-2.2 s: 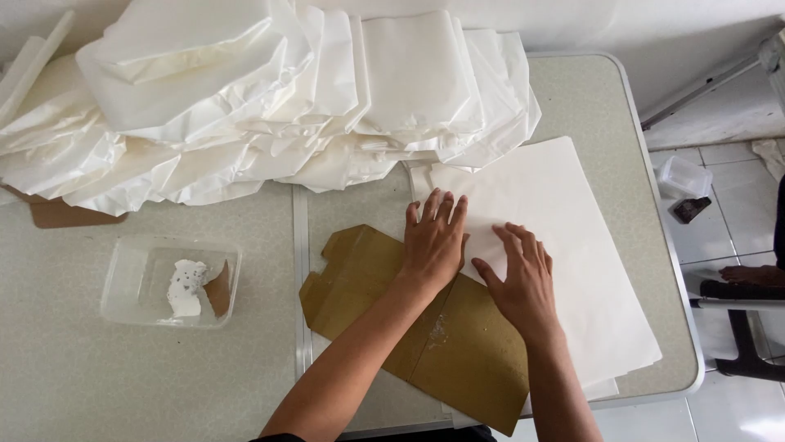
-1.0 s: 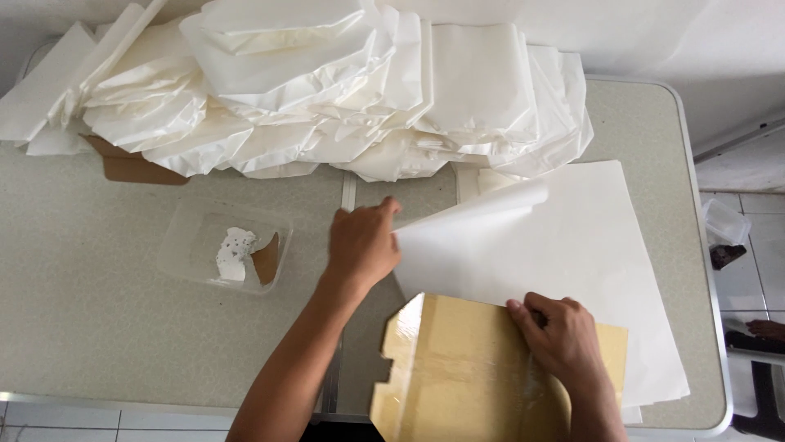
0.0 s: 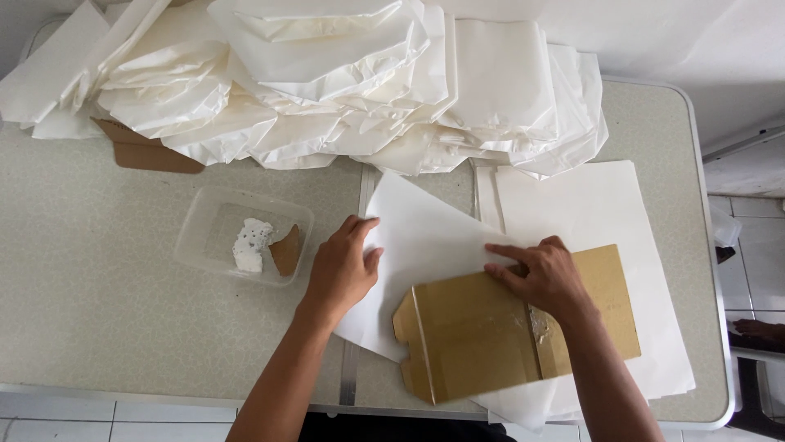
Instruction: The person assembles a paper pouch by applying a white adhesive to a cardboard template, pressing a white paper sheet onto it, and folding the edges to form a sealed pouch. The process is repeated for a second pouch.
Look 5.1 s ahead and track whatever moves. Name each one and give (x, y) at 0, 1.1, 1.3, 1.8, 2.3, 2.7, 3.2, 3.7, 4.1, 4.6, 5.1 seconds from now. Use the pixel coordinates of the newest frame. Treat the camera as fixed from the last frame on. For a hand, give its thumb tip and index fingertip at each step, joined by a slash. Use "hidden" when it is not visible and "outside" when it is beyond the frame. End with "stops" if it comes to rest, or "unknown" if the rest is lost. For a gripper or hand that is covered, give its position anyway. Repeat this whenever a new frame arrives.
gold cardboard template: (515, 325) (453, 250) (441, 210) (497, 228) (496, 183) (470, 184) (454, 189) (443, 205) (436, 203) (439, 219) (434, 201)
white paper sheet: (435, 252) (426, 324) (426, 324) (426, 324) (438, 334) (423, 334) (420, 346) (420, 346) (420, 346) (420, 357) (418, 359)
left hand: (377, 252)/(376, 222) (384, 238)/(371, 232) (360, 234)/(345, 216) (404, 260)/(395, 277) (400, 314)/(390, 295) (357, 277)/(362, 245) (350, 276)/(366, 241) (364, 273)/(364, 245) (366, 271)/(365, 244) (365, 269)/(372, 240) (389, 273)/(372, 235)
right hand: (486, 264)/(489, 249) (501, 214)/(499, 207) (552, 209)/(598, 178) (504, 284)/(521, 260) (547, 201)/(565, 168) (523, 175)/(524, 160) (498, 180)/(498, 164) (471, 177)/(485, 169) (470, 181)/(482, 167) (467, 191)/(486, 186) (499, 239)/(516, 209)

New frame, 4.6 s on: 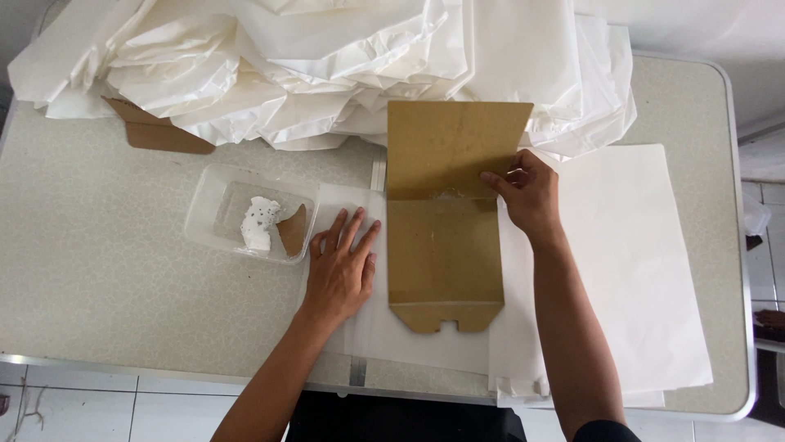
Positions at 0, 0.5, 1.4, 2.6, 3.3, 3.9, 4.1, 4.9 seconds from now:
gold cardboard template: (448, 209) (440, 189) stops
white paper sheet: (427, 346) (424, 348) (506, 282) (450, 322) (455, 324) (455, 326) (453, 331) (433, 266)
small brown cardboard glue spreader: (292, 231) (292, 231) (292, 231) (292, 231) (292, 231) (292, 231) (292, 231) (268, 246)
left hand: (372, 256)/(380, 226) (396, 261)/(380, 221) (410, 276)/(400, 229) (413, 267)/(399, 220) (416, 268)/(395, 211) (418, 267)/(393, 208) (418, 266)/(393, 208) (446, 273)/(452, 252)
right hand: (479, 176)/(500, 172) (511, 227)/(530, 196) (526, 241)/(545, 203) (427, 262)/(424, 231) (441, 262)/(444, 227) (433, 266)/(441, 228) (424, 266)/(440, 225) (296, 248)/(286, 231)

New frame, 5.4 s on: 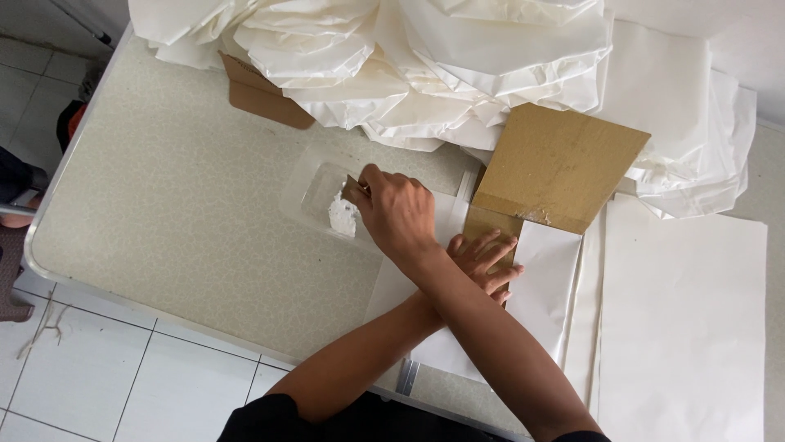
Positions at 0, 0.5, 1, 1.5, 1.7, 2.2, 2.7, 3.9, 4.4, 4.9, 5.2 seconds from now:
small brown cardboard glue spreader: (353, 193) (354, 181) (402, 194) (551, 232) (544, 241) (533, 231) (532, 248) (535, 231) (536, 252) (533, 223) (511, 191)
left hand: (506, 290)/(517, 271) (509, 290)/(519, 271) (503, 302)/(513, 275) (515, 290)/(508, 281) (513, 290)/(506, 281) (515, 289)/(505, 282) (516, 287)/(505, 284) (513, 297)/(506, 293) (514, 297)/(504, 292) stops
right hand: (360, 198)/(370, 193) (356, 182)/(363, 170) (412, 179)/(397, 172) (557, 231)/(560, 211) (530, 240)/(539, 219) (523, 235)/(518, 224) (525, 251)/(514, 243) (523, 241)/(519, 235) (521, 257)/(519, 252) (519, 229)/(519, 223) (497, 191)/(493, 177)

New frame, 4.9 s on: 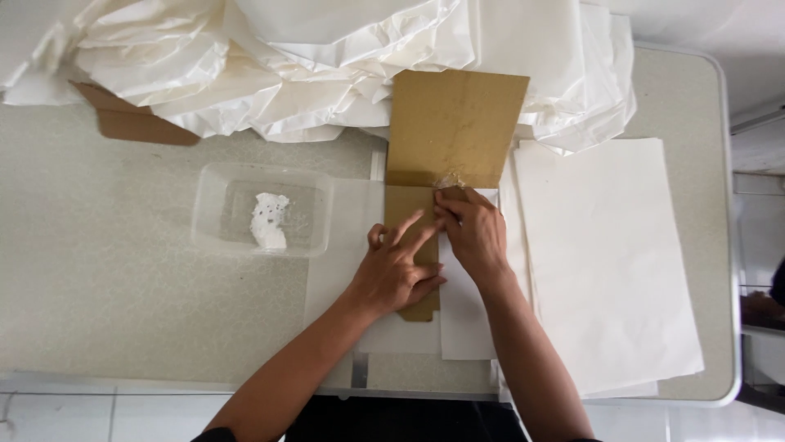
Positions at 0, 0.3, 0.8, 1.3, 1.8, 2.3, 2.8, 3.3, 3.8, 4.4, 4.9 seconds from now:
small brown cardboard glue spreader: (449, 199) (402, 176) (285, 200) (340, 202) (467, 230) (454, 235) (455, 281) (457, 262) (472, 312) (283, 190) (297, 198)
left hand: (447, 277)/(434, 274) (450, 278)/(439, 277) (443, 271)/(432, 271) (441, 274)/(428, 280) (449, 282)/(438, 275) (440, 213)/(443, 207) (446, 211)/(440, 210) (444, 210)/(437, 211) (452, 205)/(452, 199) (455, 209)/(448, 199) (459, 209)/(456, 201)
right hand: (435, 208)/(435, 202) (388, 180)/(380, 167) (296, 205)/(294, 207) (331, 190)/(316, 185) (462, 223)/(459, 210) (450, 237)/(448, 233) (443, 272)/(447, 275) (451, 268)/(445, 263) (470, 309)/(455, 307) (299, 191)/(295, 189) (309, 199)/(307, 193)

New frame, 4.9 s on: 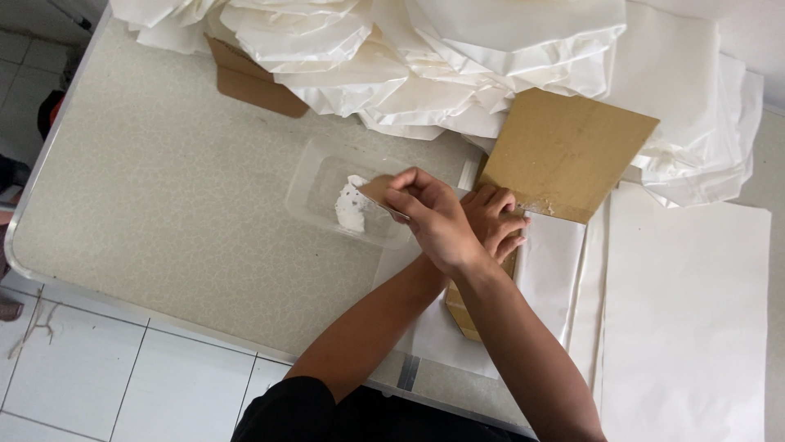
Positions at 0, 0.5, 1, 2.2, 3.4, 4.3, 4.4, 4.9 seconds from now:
small brown cardboard glue spreader: (379, 193) (536, 282) (507, 310) (509, 294) (470, 208) (503, 340) (501, 350) (533, 303)
right hand: (391, 197)/(390, 190) (526, 278)/(527, 268) (510, 311)/(506, 310) (510, 296)/(488, 279) (477, 213)/(479, 181) (516, 346)/(508, 366) (511, 358)/(503, 365) (540, 314)/(531, 293)

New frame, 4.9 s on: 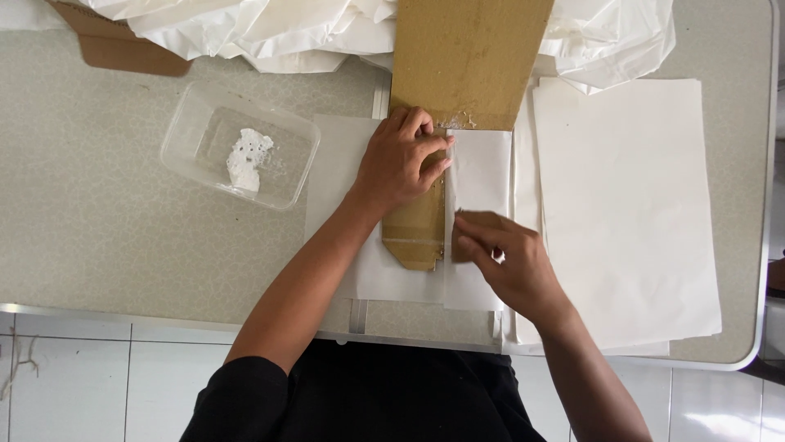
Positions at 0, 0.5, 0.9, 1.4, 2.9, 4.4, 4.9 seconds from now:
white paper sheet: (472, 196) (472, 196) (472, 196) (472, 196) (462, 229) (468, 221) (470, 220)
small brown cardboard glue spreader: (469, 233) (442, 288) (461, 261) (467, 298) (287, 165) hidden hidden
left hand: (449, 158)/(446, 146) (440, 159)/(437, 143) (442, 160)/(439, 143) (441, 162)/(437, 150) (419, 135)/(411, 137) (366, 119)/(372, 117) (394, 128)/(403, 131)
right hand: (465, 241)/(453, 222) (431, 307)/(428, 299) (442, 283)/(438, 262) (450, 322)/(471, 326) (475, 172)/(475, 154) stops

